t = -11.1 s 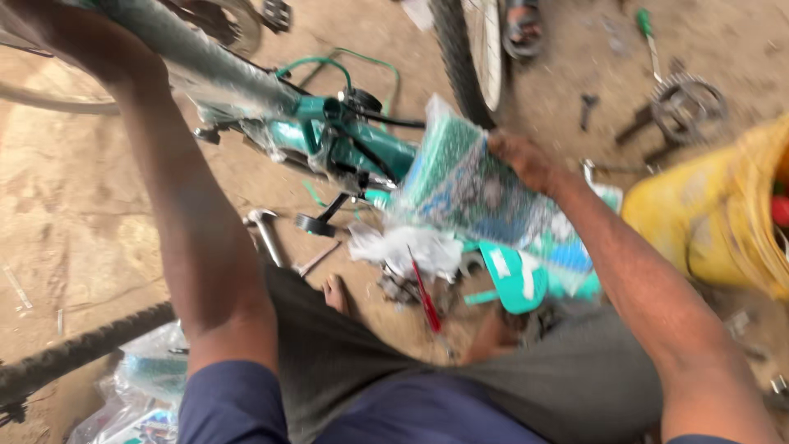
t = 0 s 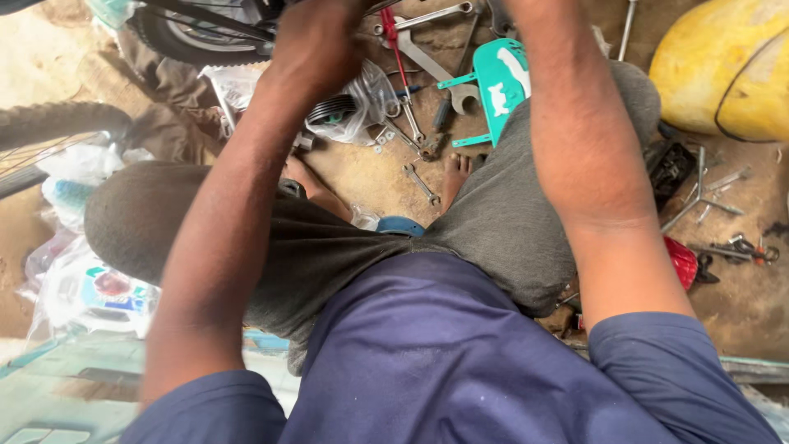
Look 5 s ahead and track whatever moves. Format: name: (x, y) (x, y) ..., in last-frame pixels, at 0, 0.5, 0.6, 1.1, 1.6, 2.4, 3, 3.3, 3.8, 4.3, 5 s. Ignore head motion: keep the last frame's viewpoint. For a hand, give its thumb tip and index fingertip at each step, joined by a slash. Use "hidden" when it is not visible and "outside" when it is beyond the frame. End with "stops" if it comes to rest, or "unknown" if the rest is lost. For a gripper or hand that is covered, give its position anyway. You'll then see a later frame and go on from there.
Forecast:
small steel wrench: (412, 118) (412, 118) (412, 118) (393, 106) outside outside outside (363, 7) (336, 50) (334, 9) outside

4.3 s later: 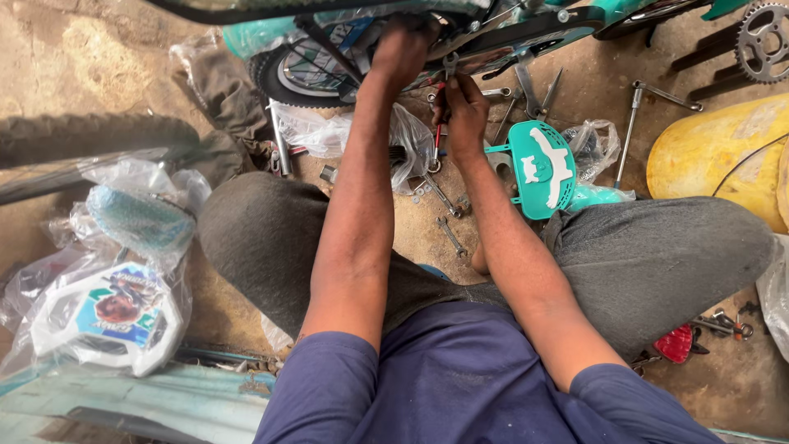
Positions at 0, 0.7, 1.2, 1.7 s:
small steel wrench: (449, 74) (451, 58) (475, 54) (477, 56)
left hand: (431, 36)/(427, 34) (440, 21)/(438, 35) (439, 15)/(436, 34) (440, 15)/(436, 20)
right hand: (452, 77)/(441, 79) (449, 64)/(430, 71) (469, 59)/(471, 54) (478, 74)/(475, 57)

